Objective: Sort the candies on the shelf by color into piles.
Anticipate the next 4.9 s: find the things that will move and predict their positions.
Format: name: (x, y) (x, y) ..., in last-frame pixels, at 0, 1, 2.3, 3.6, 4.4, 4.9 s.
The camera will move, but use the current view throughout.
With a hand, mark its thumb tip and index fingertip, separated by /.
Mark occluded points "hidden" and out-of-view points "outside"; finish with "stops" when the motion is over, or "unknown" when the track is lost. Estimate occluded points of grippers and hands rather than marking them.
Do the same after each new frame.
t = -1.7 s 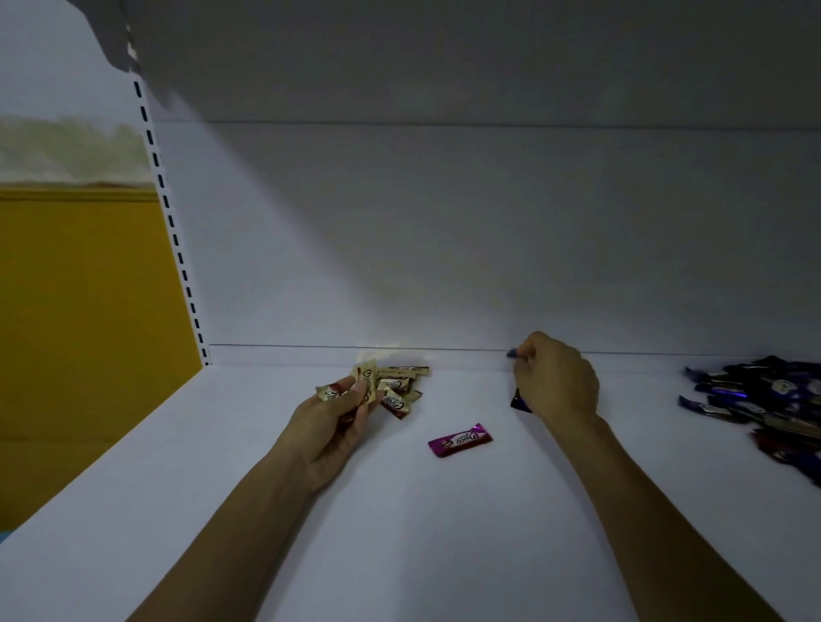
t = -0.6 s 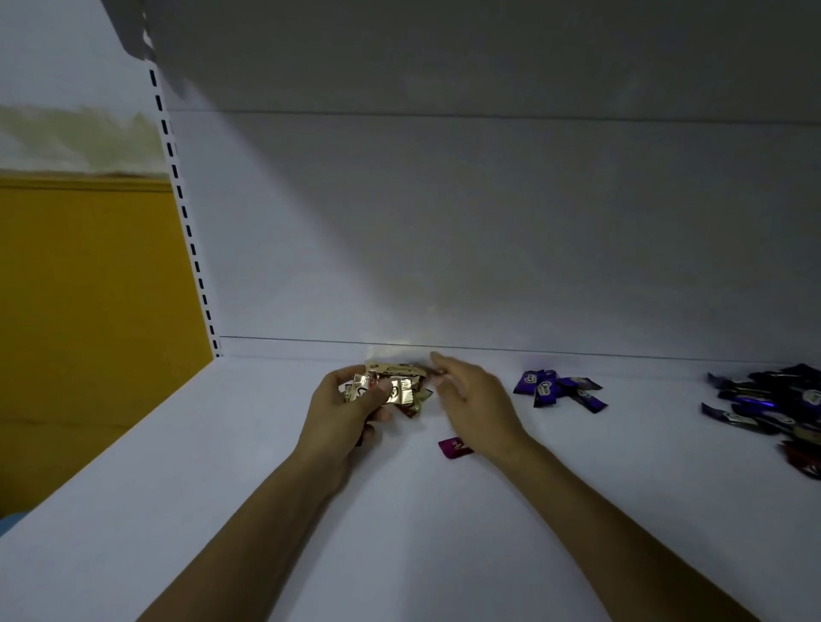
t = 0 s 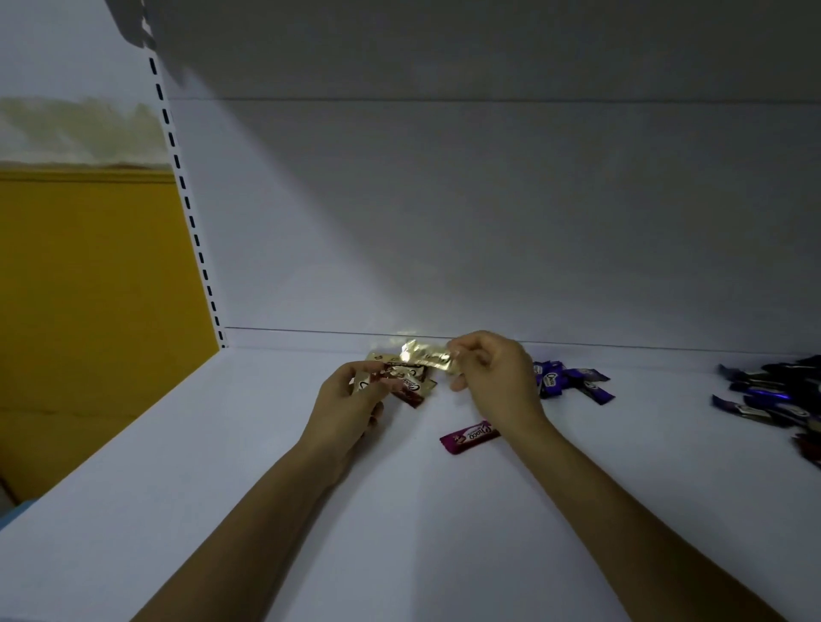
gold and brown wrapped candy: (427, 355) (465, 321) hidden hidden hidden hidden
left hand: (391, 381)/(389, 369) (428, 404)/(437, 403) outside outside outside outside
right hand: (457, 345)/(448, 348) (472, 333)/(471, 318) outside outside outside outside

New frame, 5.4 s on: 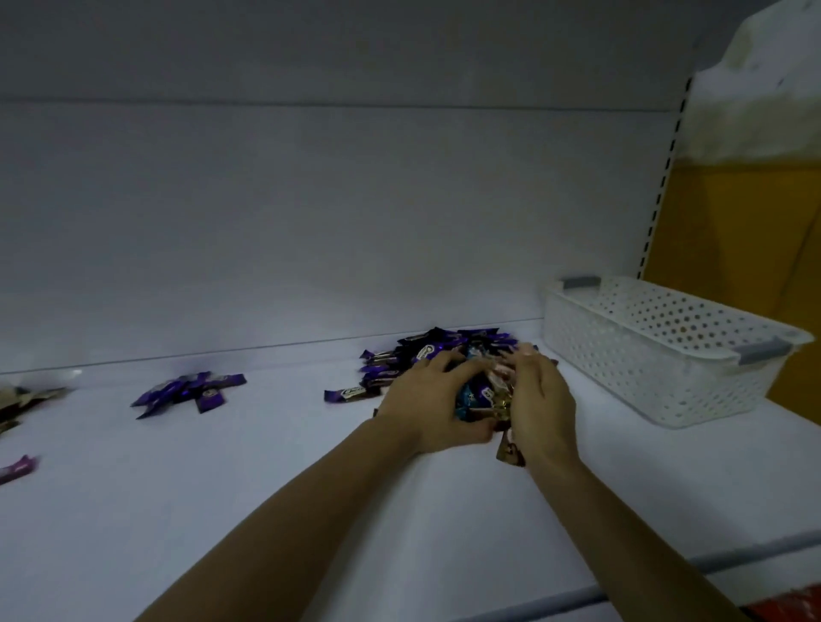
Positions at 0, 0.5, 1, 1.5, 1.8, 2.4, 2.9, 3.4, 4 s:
bunch of assorted candies: (481, 394) (422, 334) (175, 363) outside outside outside outside outside outside
blue wrapped candy: hidden hidden hidden hidden outside outside (41, 525) (68, 543) (68, 543)
purple wrapped candy: hidden (443, 304) (204, 302) outside outside outside outside outside outside
gold and brown wrapped candy: hidden (417, 278) (145, 281) outside outside outside outside outside outside
gold and brown wrapped candy: hidden (419, 303) (167, 312) outside outside outside outside outside outside
pink wrapped candy: hidden (440, 336) (218, 346) outside outside outside outside outside outside
left hand: (494, 423)/(486, 356) (423, 312)/(425, 308) (176, 322)/(190, 317) outside outside outside outside outside outside
right hand: (531, 347)/(506, 351) (502, 353)/(492, 369) (265, 285)/(257, 301) outside outside (1, 378)/outside (83, 467)/(72, 472) outside outside

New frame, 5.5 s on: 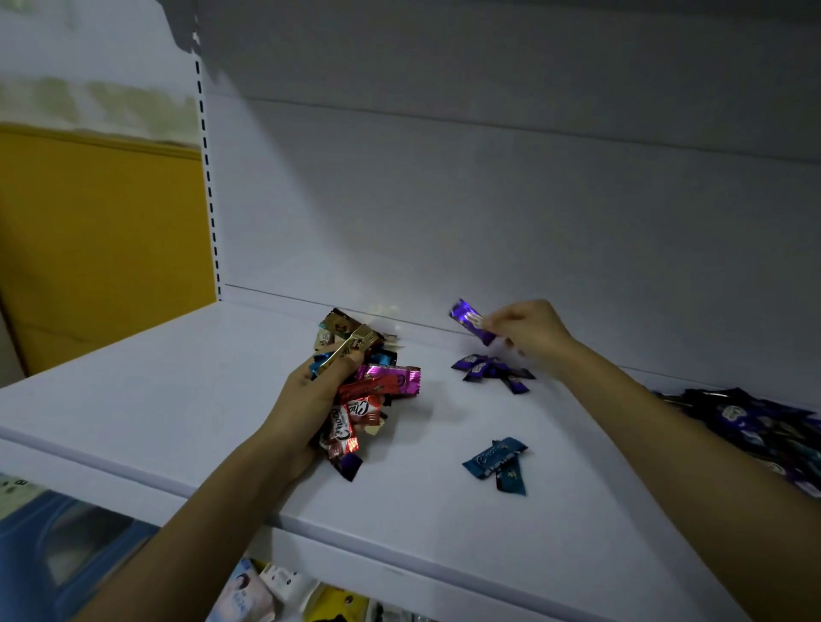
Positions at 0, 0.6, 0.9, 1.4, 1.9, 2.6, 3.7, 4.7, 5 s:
gold and brown wrapped candy: (343, 324) (337, 328) (392, 302) hidden hidden hidden hidden hidden hidden
gold and brown wrapped candy: (349, 346) (334, 350) (333, 336) (339, 333) (362, 289) hidden hidden hidden hidden
pink wrapped candy: (391, 380) (390, 378) (382, 364) (385, 365) (385, 380) (420, 411) (418, 400) stops
left hand: (363, 356)/(370, 353) (361, 357)/(370, 354) (347, 349)/(358, 353) (349, 347)/(360, 347) (349, 347)/(357, 342) (347, 347)/(356, 344) (359, 356)/(364, 340) (361, 357)/(367, 346) (365, 359)/(372, 348)
right hand: (483, 323)/(481, 326) (348, 327)/(344, 325) (391, 302)/(391, 300) (348, 306)/(342, 317) (378, 284)/(377, 284) (426, 417)/(408, 405) (380, 352)/(379, 355) (527, 353)/(533, 338) (393, 364)/(372, 348)

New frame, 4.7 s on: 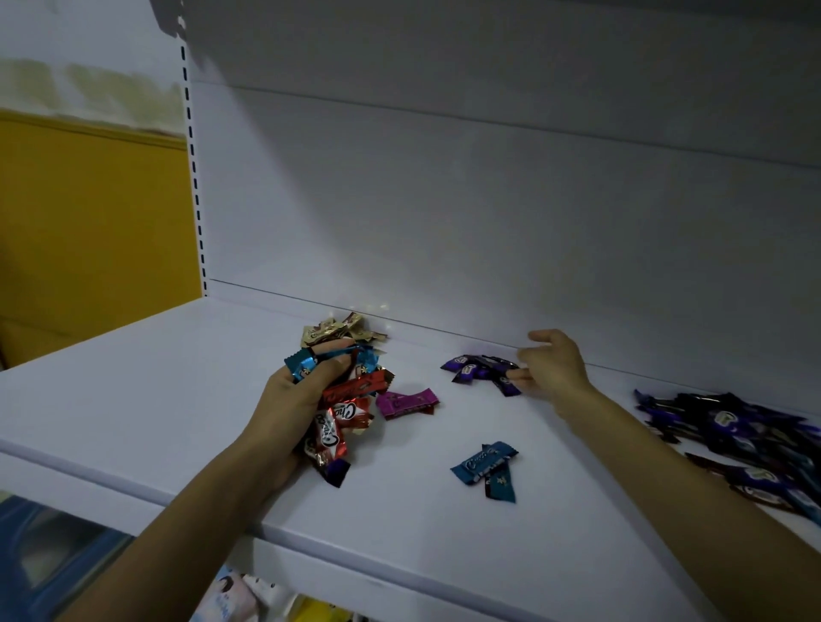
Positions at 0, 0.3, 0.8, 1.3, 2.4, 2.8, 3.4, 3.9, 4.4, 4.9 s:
bunch of assorted candies: (343, 405) (340, 409) (341, 404) (339, 408) (340, 408) (340, 413) (348, 417) (350, 417) (354, 420) (353, 424)
blue wrapped candy: hidden hidden hidden hidden (447, 356) (501, 467) stops
blue wrapped candy: hidden hidden hidden hidden (453, 390) (510, 407) (538, 498) stops
blue wrapped candy: (307, 363) (307, 365) (308, 363) (310, 363) (304, 359) (301, 359) (313, 363) (380, 323) (543, 438) hidden
left hand: (347, 357)/(354, 346) (351, 360)/(359, 348) (348, 357)/(355, 345) (346, 357)/(353, 342) (349, 362)/(357, 343) (351, 364)/(360, 347) (357, 367)/(367, 349) (360, 372)/(369, 355) (363, 373)/(372, 351) (365, 383)/(380, 355)
right hand: (519, 355)/(526, 340) (381, 365)/(360, 348) (396, 316)/(395, 315) (355, 352)/(351, 347) (473, 359)/(471, 354) (524, 389)/(515, 387) (432, 380)/(448, 376) (393, 311)/(387, 315) (528, 424)/(523, 429) (363, 359)/(363, 363)

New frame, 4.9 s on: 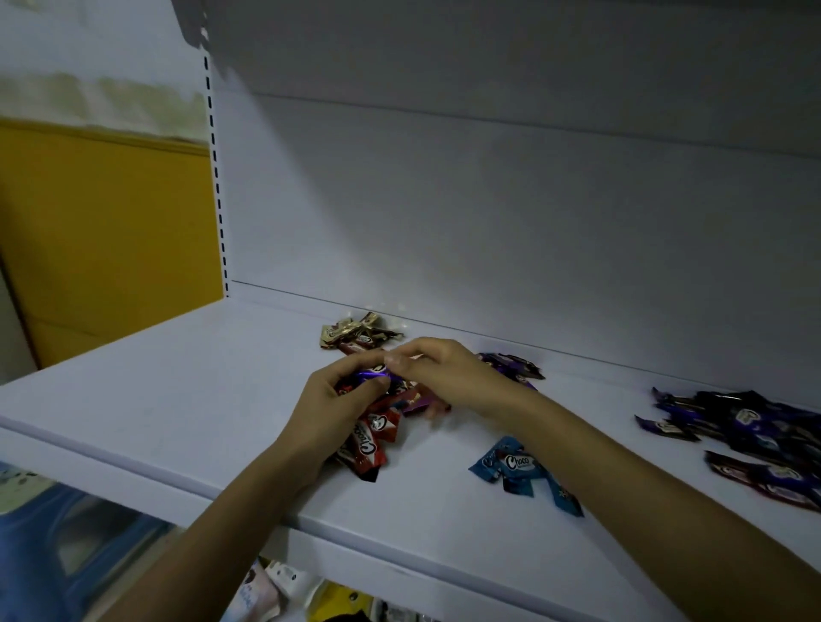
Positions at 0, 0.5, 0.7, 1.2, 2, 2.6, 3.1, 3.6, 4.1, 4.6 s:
bunch of assorted candies: (373, 419) (373, 418) (372, 417) (370, 415) (369, 416) (369, 418) (369, 420) (366, 419) (346, 406) (245, 382)
purple wrapped candy: (369, 376) (367, 364) (379, 346) (499, 332) (500, 349) (500, 349) (500, 349) (500, 349) hidden hidden
gold and brown wrapped candy: hidden hidden (389, 374) (384, 373) (412, 341) hidden hidden hidden hidden hidden
purple wrapped candy: hidden hidden (359, 365) (356, 363) (368, 354) (386, 350) (526, 334) hidden hidden hidden
red wrapped candy: hidden hidden hidden hidden hidden (384, 386) (382, 384) (380, 381) (415, 357) (302, 399)
blue wrapped candy: hidden hidden hidden hidden hidden hidden hidden hidden (352, 371) (246, 343)
left hand: (384, 380)/(398, 352) (378, 373)/(350, 316) (379, 373)/(376, 353) (378, 371)/(376, 353) (378, 365)/(370, 367) (373, 359)/(367, 351) (368, 358)/(362, 343) (361, 345)/(380, 362) (330, 335)/(348, 357) (209, 321)/(243, 341)
right hand: (382, 356)/(382, 360) (381, 364)/(376, 359) (393, 348)/(388, 345) (497, 340)/(492, 345) (407, 341)/(410, 348) (391, 345)/(399, 355) (522, 341)/(518, 343) (369, 392)/(366, 370) (427, 357)/(419, 357) (299, 387)/(312, 406)

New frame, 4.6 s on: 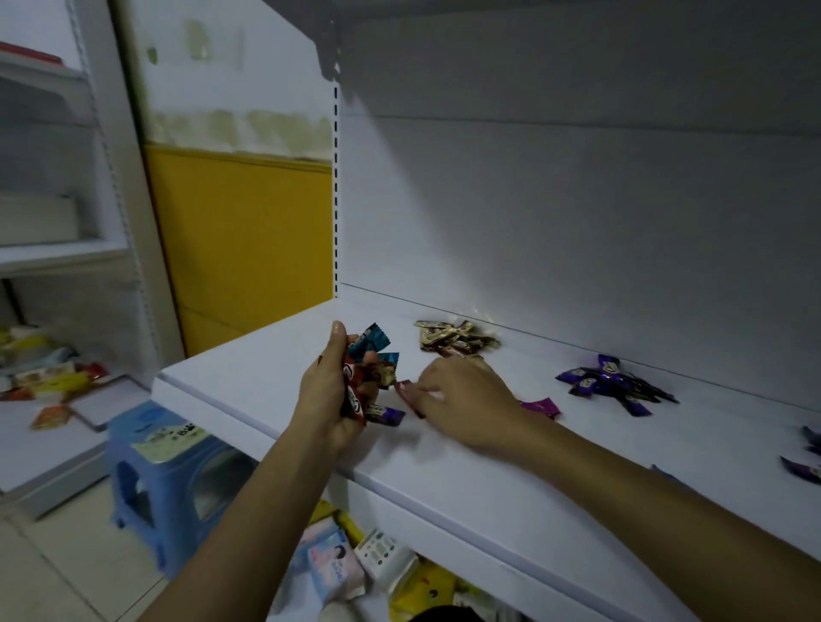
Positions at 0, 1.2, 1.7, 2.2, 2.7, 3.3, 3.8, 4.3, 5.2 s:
bunch of assorted candies: (367, 376) (370, 381) (435, 384) (579, 438) (618, 466) (548, 429) (536, 417) (542, 420) (429, 365)
blue wrapped candy: (369, 341) (375, 346) (447, 350) (679, 448) hidden hidden hidden hidden hidden
purple wrapped candy: (386, 415) (378, 420) (477, 447) (599, 480) (633, 507) (577, 469) (612, 388) hidden hidden
red wrapped candy: hidden hidden hidden hidden hidden (544, 405) (528, 392) (539, 389) (442, 339)
left hand: (341, 320)/(367, 339) (356, 316)/(371, 331) (431, 328)/(447, 317) (579, 348)/(581, 375) (642, 373)/(652, 394) (540, 354)/(546, 362) (521, 353)/(538, 366) (522, 358)/(540, 371) (434, 360)/(431, 338)
right hand: (411, 385)/(419, 404) (403, 334)/(398, 338) (448, 333)/(446, 321) (701, 437)/(685, 430) (655, 430)/(647, 414) (612, 481)/(602, 437) (637, 378)/(631, 383) (549, 384)/(548, 382) (444, 323)/(444, 332)

